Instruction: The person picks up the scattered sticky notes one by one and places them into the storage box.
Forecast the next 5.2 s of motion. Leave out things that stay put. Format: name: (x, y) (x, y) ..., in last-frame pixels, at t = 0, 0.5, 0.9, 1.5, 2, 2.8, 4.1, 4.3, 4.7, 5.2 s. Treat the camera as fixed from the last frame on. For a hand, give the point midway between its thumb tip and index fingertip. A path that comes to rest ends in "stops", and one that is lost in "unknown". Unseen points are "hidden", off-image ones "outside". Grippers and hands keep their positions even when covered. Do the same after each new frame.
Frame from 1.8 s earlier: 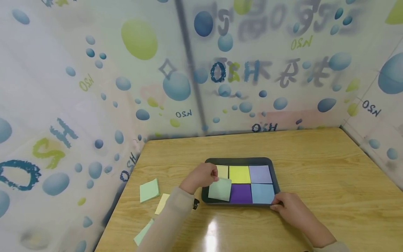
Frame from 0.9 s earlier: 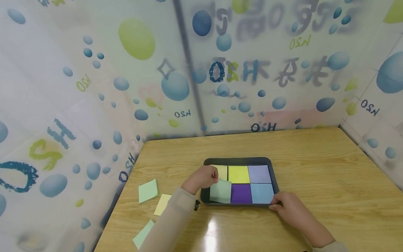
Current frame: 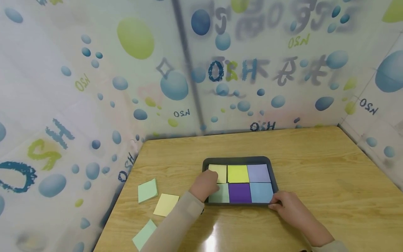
pale yellow sticky note pad: (166, 205) (166, 205) (166, 205) (166, 205) (166, 205) (167, 205) (166, 200) (169, 196) (177, 187) (196, 176)
left hand: (212, 187) (212, 188) (214, 185) (203, 186) (192, 190) (170, 200) (166, 191) (167, 188) (175, 180) (193, 169)

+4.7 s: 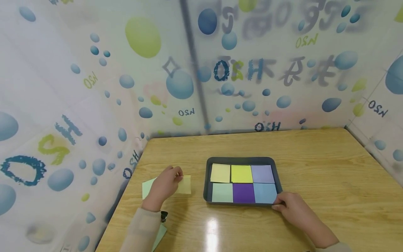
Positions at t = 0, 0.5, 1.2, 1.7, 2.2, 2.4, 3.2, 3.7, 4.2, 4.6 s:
pale yellow sticky note pad: (181, 185) (200, 175) (220, 173) stops
left hand: (179, 179) (197, 168) (217, 165) (219, 165) (218, 166) (217, 167) (221, 168) (220, 171) (208, 181) (190, 193)

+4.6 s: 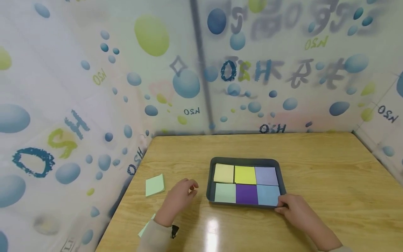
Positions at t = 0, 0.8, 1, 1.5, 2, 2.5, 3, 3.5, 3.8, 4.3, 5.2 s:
light green sticky note pad: (146, 228) (154, 232) (155, 232) (165, 211) (181, 198) (210, 187) (222, 187) (225, 191) stops
left hand: (193, 192) (155, 219) (154, 219) (160, 201) (176, 188) (203, 178) (217, 177) (221, 182) (218, 183) (217, 185) (211, 180)

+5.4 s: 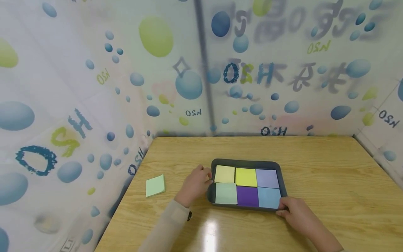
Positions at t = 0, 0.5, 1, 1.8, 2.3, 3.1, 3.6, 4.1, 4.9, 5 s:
light green sticky note pad: (156, 185) (156, 185) (156, 185) (156, 185) (158, 183) (159, 182) (162, 182) (167, 180) (181, 178) (184, 178)
left hand: (208, 181) (195, 179) (178, 182) (156, 186) (157, 187) (156, 184) (157, 179) (161, 172) (176, 171) (178, 170)

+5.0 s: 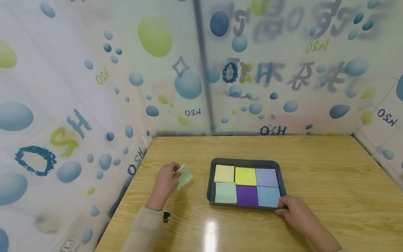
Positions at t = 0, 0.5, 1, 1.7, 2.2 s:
light green sticky note pad: (183, 177) (196, 177) (208, 178) (222, 186) (227, 191)
left hand: (178, 170) (190, 168) (204, 168) (222, 177) (227, 181)

